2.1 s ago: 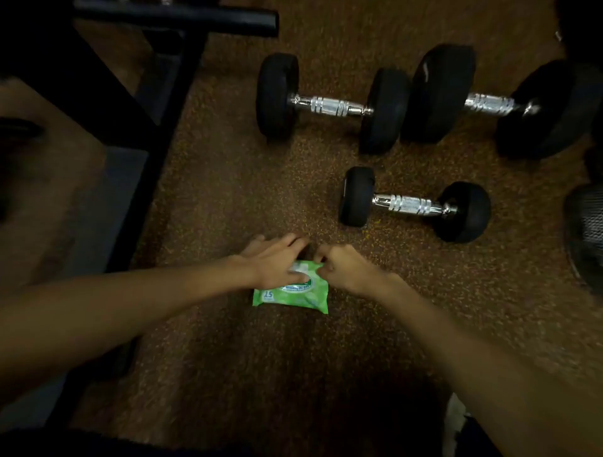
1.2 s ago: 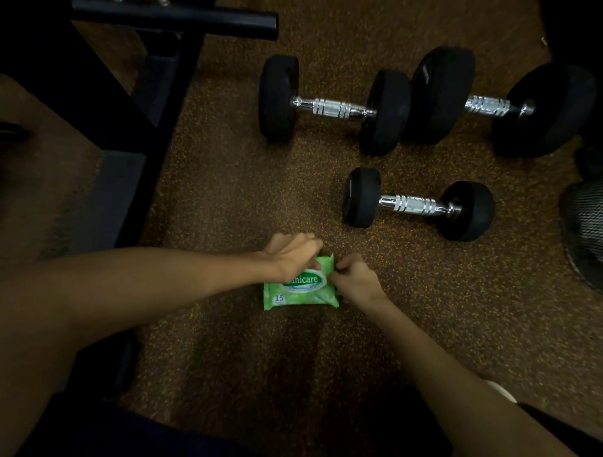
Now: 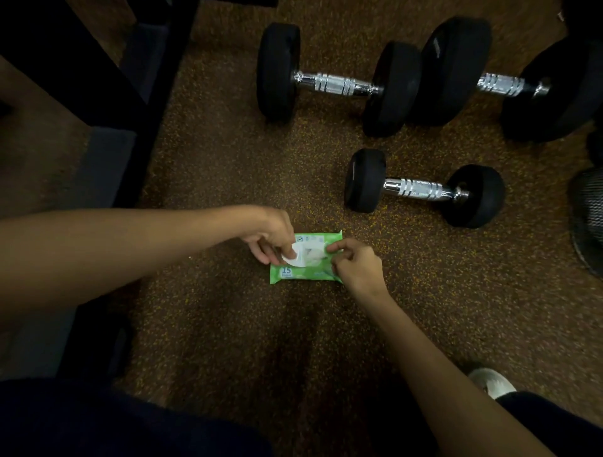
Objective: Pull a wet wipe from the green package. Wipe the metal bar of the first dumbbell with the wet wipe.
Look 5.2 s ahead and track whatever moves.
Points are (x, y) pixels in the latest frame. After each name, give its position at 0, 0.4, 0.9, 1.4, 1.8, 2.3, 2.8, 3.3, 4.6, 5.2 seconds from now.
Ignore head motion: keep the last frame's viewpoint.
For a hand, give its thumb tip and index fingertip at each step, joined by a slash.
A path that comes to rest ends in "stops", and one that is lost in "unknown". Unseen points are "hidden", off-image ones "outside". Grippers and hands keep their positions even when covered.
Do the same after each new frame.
white wet wipe: hidden hidden (316, 249) (318, 251) (318, 247) (325, 217) (384, 165) (433, 172) (497, 116) (468, 155)
left hand: (294, 256)/(294, 251) (273, 244)/(272, 238) (295, 247)/(301, 252) (307, 269)/(304, 245) (310, 265)/(307, 243) (329, 207)/(333, 207) (386, 118)/(396, 116) (425, 173)/(431, 153) (488, 95)/(485, 95) (413, 207)/(388, 138)
right hand: (340, 259)/(326, 252) (321, 248)/(325, 253) (321, 249)/(321, 252) (334, 245)/(334, 247) (333, 232)/(334, 236) (355, 196)/(354, 202) (400, 176)/(381, 170) (456, 142)/(443, 135) (488, 103)/(496, 78) (455, 143)/(443, 136)

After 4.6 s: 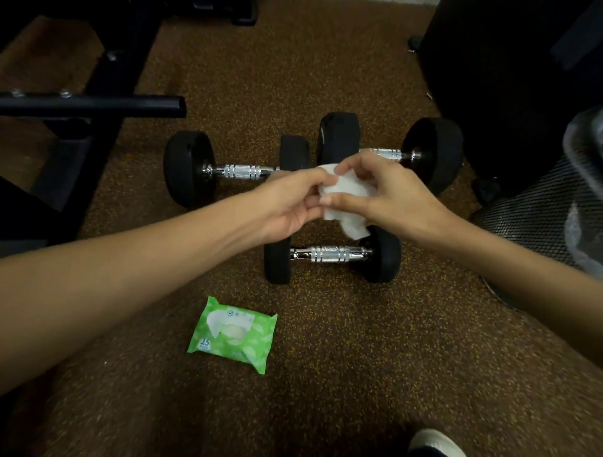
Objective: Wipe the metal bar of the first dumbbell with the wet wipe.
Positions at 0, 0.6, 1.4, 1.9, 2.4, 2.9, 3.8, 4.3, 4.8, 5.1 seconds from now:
white wet wipe: (346, 200) (351, 224) (354, 248) (355, 248) (356, 252) (356, 245) (355, 247) hidden hidden hidden
left hand: (336, 184)/(340, 181) (315, 276)/(288, 214) (296, 284)/(288, 222) (297, 283)/(289, 223) (295, 284)/(289, 226) (296, 284)/(289, 227) (296, 283)/(289, 223) stops
right hand: (324, 196)/(335, 172) (338, 216)/(329, 210) (354, 238)/(353, 245) (353, 239)/(345, 242) (365, 245)/(337, 244) (356, 238)/(343, 248) (355, 242)/(350, 241) (366, 265)/(359, 254) (360, 272)/(355, 267) (360, 255)/(354, 258)

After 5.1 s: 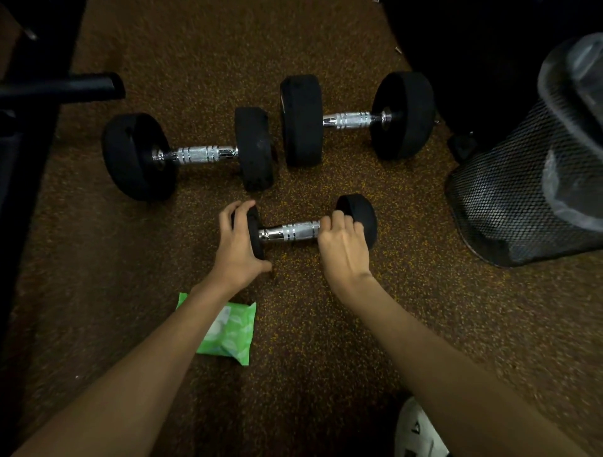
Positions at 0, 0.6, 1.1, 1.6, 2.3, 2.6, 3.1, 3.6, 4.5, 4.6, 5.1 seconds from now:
white wet wipe: hidden (321, 245) (323, 247) (321, 240) (325, 213) (320, 215) (310, 230) (301, 229) (303, 227) (300, 228) (311, 227)
right hand: (333, 231)/(329, 234) (331, 248)/(326, 239) (326, 246)/(325, 228) (322, 244)/(330, 239) (329, 234)/(318, 223) (326, 234)/(314, 226) (310, 227)/(301, 225) (307, 224)/(295, 223) (306, 221)/(301, 224) (302, 221)/(297, 223) (321, 233)/(308, 223)

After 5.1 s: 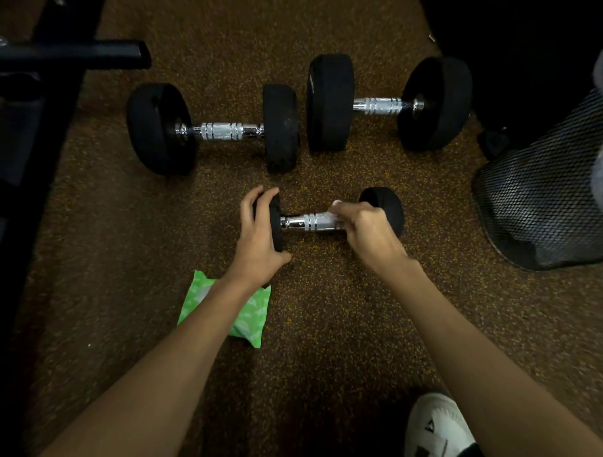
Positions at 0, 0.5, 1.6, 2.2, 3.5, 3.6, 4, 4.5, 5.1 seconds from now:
white wet wipe: (334, 213) (331, 214) (335, 228) (328, 232) (324, 244) (321, 244) (320, 238) (338, 236) (362, 209)
right hand: (344, 220)/(330, 209) (348, 228)/(329, 212) (336, 233)/(333, 219) (339, 231)/(335, 222) (327, 244)/(326, 233) (327, 242)/(325, 233) (323, 239)/(329, 228) (355, 232)/(351, 217) (341, 228)/(336, 200)

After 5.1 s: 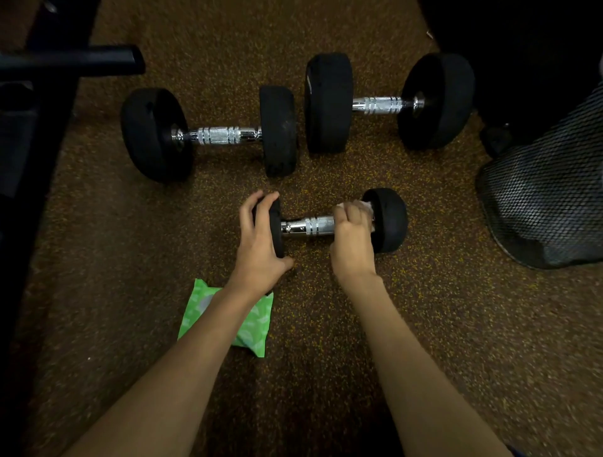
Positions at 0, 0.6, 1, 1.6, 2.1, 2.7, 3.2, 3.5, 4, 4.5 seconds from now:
white wet wipe: (365, 211) (363, 223) (338, 228) (340, 229) (332, 246) (309, 216) (306, 215) (301, 208) (294, 212) (297, 222)
right hand: (343, 231)/(338, 203) (330, 213)/(351, 208) (356, 226)/(366, 221) (347, 229)/(349, 216) (336, 242)/(339, 231) (313, 214)/(305, 216) (312, 209)/(302, 215) (303, 218)/(294, 216) (294, 220)/(293, 226) (298, 219)/(285, 215)

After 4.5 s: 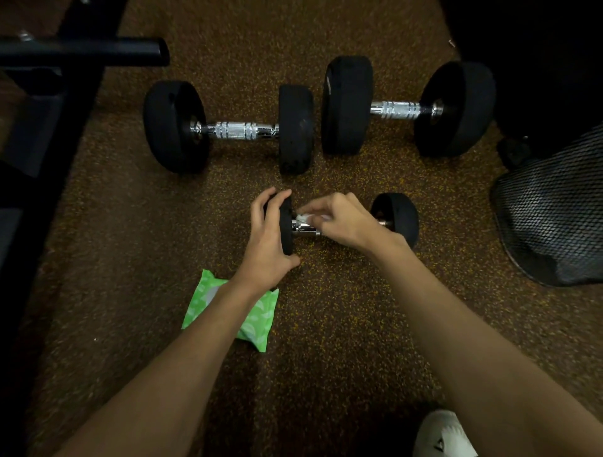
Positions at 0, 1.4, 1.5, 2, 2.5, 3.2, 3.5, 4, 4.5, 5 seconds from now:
white wet wipe: (307, 221) (316, 215) (317, 209) (315, 208) (321, 239) (317, 241) (311, 212) (321, 246) (310, 221) (311, 237)
left hand: (298, 259)/(290, 193) (296, 256)/(289, 192) (297, 255)/(289, 192) (297, 254)/(288, 193) (297, 258)/(289, 194) (296, 259)/(290, 195) (299, 257)/(288, 197) (298, 254)/(290, 194) (302, 247)/(288, 193) (298, 251)/(288, 193)
right hand: (309, 218)/(296, 213) (322, 256)/(306, 232) (320, 250)/(304, 225) (317, 247)/(301, 222) (295, 211)/(297, 214) (297, 215)/(297, 220) (309, 239)/(296, 220) (317, 264)/(309, 243) (328, 231)/(313, 211) (314, 240)/(304, 225)

